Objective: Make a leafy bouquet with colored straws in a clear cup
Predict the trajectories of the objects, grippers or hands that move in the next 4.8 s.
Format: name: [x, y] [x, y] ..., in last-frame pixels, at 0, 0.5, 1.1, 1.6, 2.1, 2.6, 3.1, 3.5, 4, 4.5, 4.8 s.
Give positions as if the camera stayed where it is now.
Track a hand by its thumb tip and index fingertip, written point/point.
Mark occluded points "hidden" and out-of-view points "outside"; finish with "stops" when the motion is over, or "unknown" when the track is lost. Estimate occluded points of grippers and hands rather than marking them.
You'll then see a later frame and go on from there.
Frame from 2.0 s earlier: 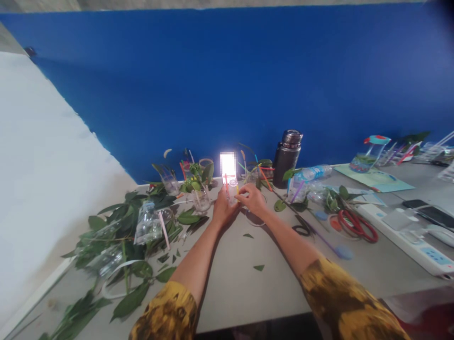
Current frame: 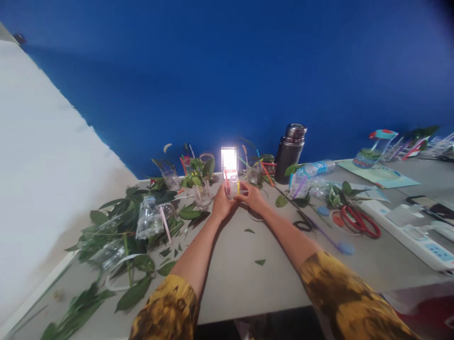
yellow straw: [239, 188] [239, 188] [236, 189] [238, 190] [236, 190] [226, 189] [227, 190] stops
left hand: [239, 198]/[232, 182] [240, 198]/[231, 183] [241, 199]/[232, 183] [242, 199]/[233, 183] [241, 199]/[232, 183] [238, 200]/[228, 181] [224, 199]/[223, 189] [225, 198]/[224, 189] [227, 199]/[226, 190] [227, 198]/[226, 190] [231, 200]/[224, 185]

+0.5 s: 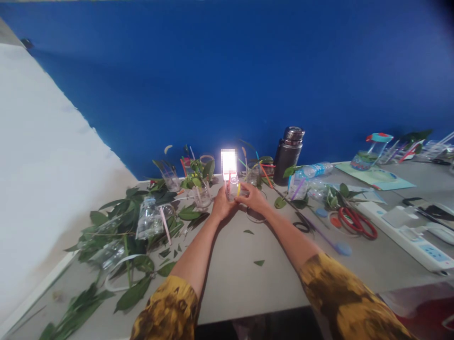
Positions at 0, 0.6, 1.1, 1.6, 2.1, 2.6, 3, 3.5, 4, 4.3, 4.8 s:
yellow straw: [239, 189] [236, 190] [238, 191] [236, 191] [225, 191] [227, 191] [228, 191] [228, 190] [228, 191] [229, 190] [225, 188]
left hand: [239, 200]/[231, 184] [240, 200]/[232, 184] [242, 200]/[233, 184] [241, 200]/[232, 184] [238, 201]/[228, 182] [224, 200]/[223, 190] [225, 199]/[224, 190] [227, 200]/[226, 191] [227, 200]/[225, 191] [231, 201]/[223, 186] [235, 199]/[226, 183]

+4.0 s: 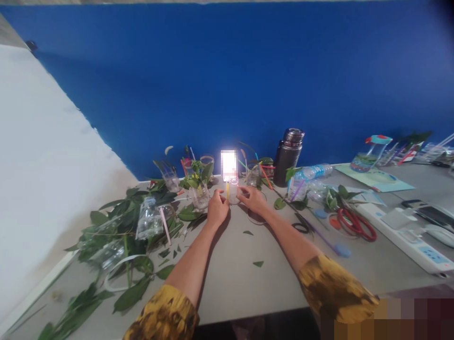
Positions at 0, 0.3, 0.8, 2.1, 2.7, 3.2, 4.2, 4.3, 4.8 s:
orange straw: [266, 177] [266, 177] [266, 177] [263, 176] [263, 180] [246, 183] [237, 185] stops
right hand: [237, 196]/[236, 189] [237, 197]/[236, 190] [239, 198]/[235, 190] [266, 185]/[266, 183] [267, 190]/[268, 190] [245, 192]/[243, 192] [235, 197]/[236, 199] stops

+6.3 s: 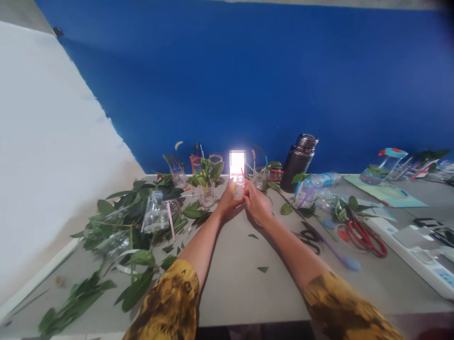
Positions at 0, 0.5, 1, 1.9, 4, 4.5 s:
right hand: [245, 197]/[242, 182] [246, 193]/[244, 194] [245, 193]/[245, 195] [245, 195]/[247, 184] [243, 201]/[242, 187] [244, 200]/[243, 187]

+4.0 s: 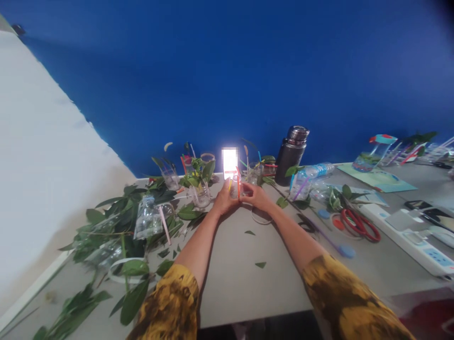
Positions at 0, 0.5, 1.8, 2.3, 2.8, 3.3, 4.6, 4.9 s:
yellow straw: [231, 187] [229, 187] [228, 187] [228, 188] [227, 187] [222, 182] stops
orange straw: [239, 186] [239, 186] [238, 183] [238, 184] [239, 183] [234, 174] stops
right hand: [239, 199]/[237, 184] [240, 198]/[238, 185] [238, 196]/[237, 184] [237, 196]/[236, 185] [238, 195]/[236, 185] [243, 190]/[243, 193] [236, 190]/[241, 192] [237, 190]/[241, 192]

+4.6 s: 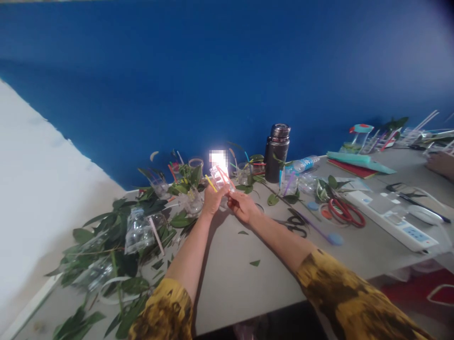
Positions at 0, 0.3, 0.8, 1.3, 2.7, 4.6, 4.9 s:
yellow straw: [211, 184] [212, 184] [213, 183] [220, 185] [211, 184] [219, 191] [219, 191]
orange straw: [225, 176] [226, 176] [227, 176] [234, 178] [223, 175] [232, 186] [232, 189]
left hand: [229, 184]/[225, 180] [228, 184]/[226, 182] [230, 183]/[227, 183] [232, 184]/[231, 178] [225, 180]/[225, 182] [236, 199]/[223, 181] [228, 191]/[215, 178]
right hand: [227, 192]/[231, 194] [227, 192]/[231, 194] [228, 190]/[231, 190] [230, 186]/[235, 190] [228, 188]/[230, 189] [238, 192]/[235, 190] [252, 179]/[250, 179]

